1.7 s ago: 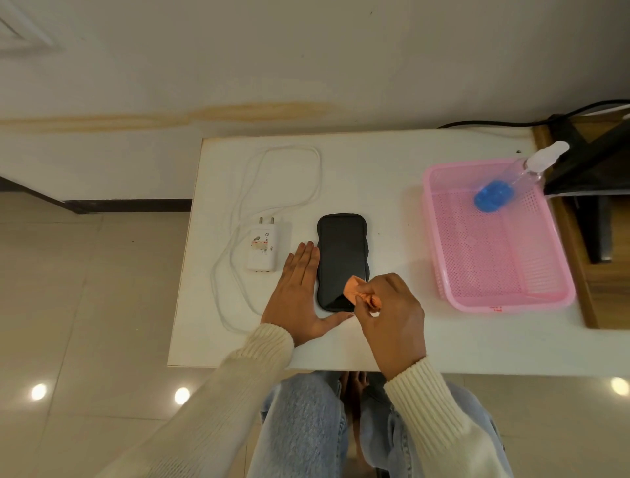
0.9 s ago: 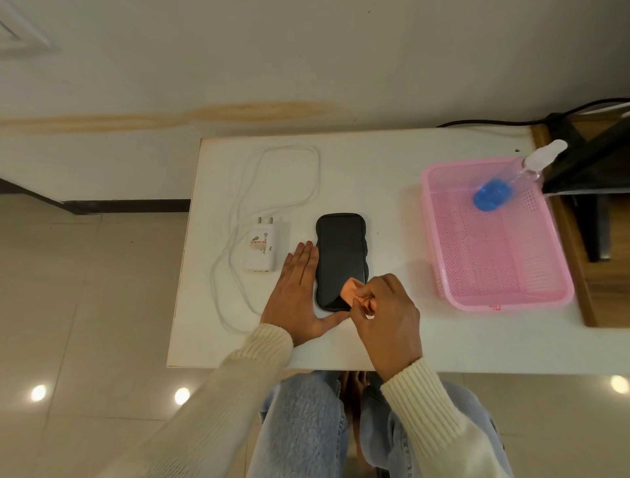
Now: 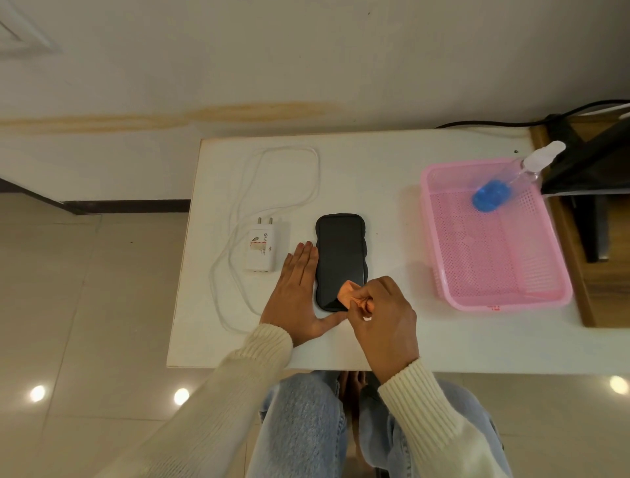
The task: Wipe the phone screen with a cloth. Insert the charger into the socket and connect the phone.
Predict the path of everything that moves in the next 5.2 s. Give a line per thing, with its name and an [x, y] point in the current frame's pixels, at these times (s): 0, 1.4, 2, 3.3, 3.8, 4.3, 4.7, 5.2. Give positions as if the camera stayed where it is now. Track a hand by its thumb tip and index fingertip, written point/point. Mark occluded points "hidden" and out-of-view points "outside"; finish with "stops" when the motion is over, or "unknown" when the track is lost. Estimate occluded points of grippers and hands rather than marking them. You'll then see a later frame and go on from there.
small orange cloth: [351, 296] [355, 283] [491, 225] [481, 243] stops
white charger adapter: [261, 246] [261, 246] [261, 246] [261, 246] [261, 246] [261, 247] [264, 248] [296, 246]
left hand: [353, 309]/[315, 244] [354, 310]/[315, 244] [354, 309]/[317, 245] [310, 261]/[314, 246] [294, 268]/[306, 269] [239, 247]/[240, 247] [252, 241]/[258, 254] [295, 218]/[298, 244]
right hand: [355, 305]/[360, 300] [361, 290]/[365, 283] [485, 217]/[497, 228] [369, 240]/[363, 237] [339, 254]/[333, 252] [270, 243]/[284, 232] [259, 240]/[278, 231] [290, 220]/[297, 233]

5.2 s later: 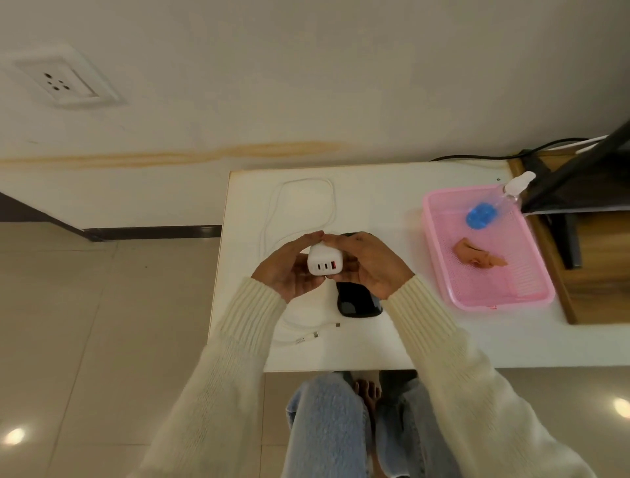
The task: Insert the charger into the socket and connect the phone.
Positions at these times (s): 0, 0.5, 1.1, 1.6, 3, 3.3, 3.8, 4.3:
white charger adapter: [325, 258] [327, 274] [301, 270] [291, 264] [276, 246] [279, 234] [290, 248] [280, 248]
white charging cable: [269, 241] [269, 241] [269, 241] [288, 232] [298, 232] [310, 302] [301, 318] [296, 318]
left hand: [325, 235]/[325, 258] [330, 252]/[327, 267] [302, 248]/[300, 262] [291, 246]/[287, 258] [284, 231]/[276, 242] [285, 216]/[280, 229] [296, 233]/[294, 240] [282, 235]/[281, 241]
right hand: [322, 236]/[323, 249] [340, 254]/[341, 268] [331, 320]/[333, 319] [319, 274]/[321, 269] [291, 269]/[294, 266] [312, 227]/[307, 243] [298, 245]/[296, 250] [287, 243]/[287, 251]

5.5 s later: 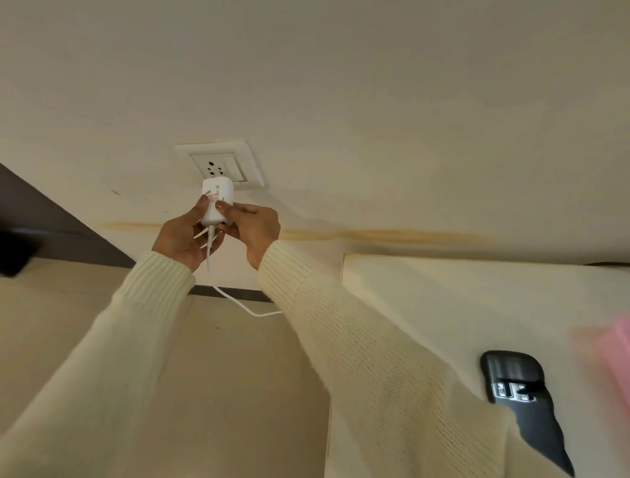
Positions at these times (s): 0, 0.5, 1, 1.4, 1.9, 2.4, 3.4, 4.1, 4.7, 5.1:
white charging cable: [243, 307] [241, 308] [234, 303] [281, 309] [299, 310] [317, 304] [328, 354] [352, 372] [365, 439] [366, 464]
left hand: [207, 198]/[214, 209] [207, 192]/[211, 207] [203, 185]/[207, 194] [205, 179]/[205, 197] [263, 265]/[258, 256] [357, 351]/[350, 335] [403, 419]/[414, 395] outside [432, 389]/[429, 394] [454, 397]/[464, 391]
right hand: [215, 209]/[225, 210] [213, 206]/[223, 208] [206, 194]/[220, 201] [221, 204]/[228, 207] [332, 317]/[331, 318] [381, 355]/[377, 353] [418, 350]/[407, 346] [374, 407]/[369, 411] outside outside

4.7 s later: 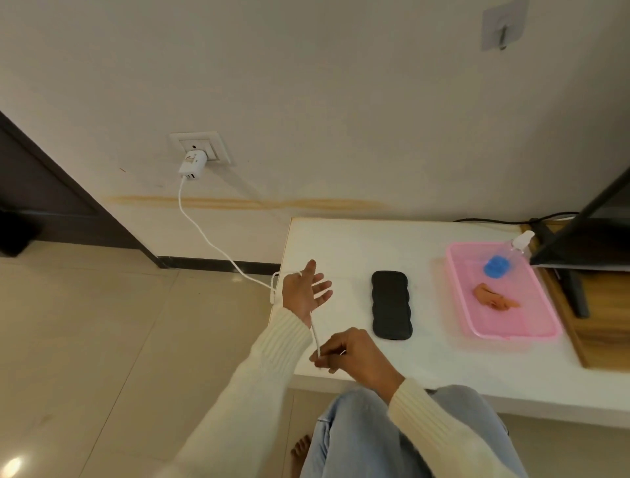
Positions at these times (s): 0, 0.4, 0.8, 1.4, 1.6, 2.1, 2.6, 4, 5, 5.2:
white charging cable: [276, 288] [274, 298] [303, 332] [310, 325] [311, 327] [310, 326] [319, 321] [323, 318] [321, 317] [314, 321]
phone in black wavy case: [392, 305] [392, 305] [392, 305] [392, 305] [391, 302] [391, 304] [401, 290] [378, 276] [374, 256] [383, 261]
left hand: [315, 263]/[318, 272] [323, 264]/[330, 263] [385, 340]/[395, 334] [408, 300]/[369, 300] [414, 305]/[372, 297] [412, 312]/[369, 301] [400, 272]/[409, 279] [368, 250]/[375, 260] [374, 238]/[377, 236] [363, 238]/[395, 244]
right hand: [314, 358]/[311, 352] [341, 353]/[334, 348] [384, 277]/[374, 282] [437, 316]/[429, 312] [446, 323]/[438, 319] [442, 322]/[434, 319] [432, 288]/[429, 280] [404, 288]/[406, 280] [399, 282]/[402, 282] [427, 268]/[421, 275]

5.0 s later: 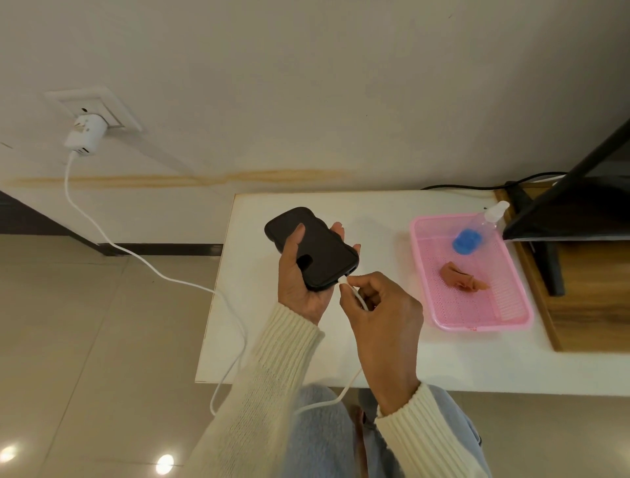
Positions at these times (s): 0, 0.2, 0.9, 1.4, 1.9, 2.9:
phone in black wavy case: [313, 247] [326, 252] [337, 271] [343, 285] [344, 290] [344, 290]
left hand: [311, 225]/[320, 219] [300, 224]/[343, 228] [312, 247]/[325, 270] [324, 279]/[322, 273] [324, 285]/[322, 280] [324, 283]/[322, 282]
right hand: [339, 283]/[345, 282] [377, 261]/[370, 268] [360, 284]/[357, 278] [366, 293]/[364, 288] stops

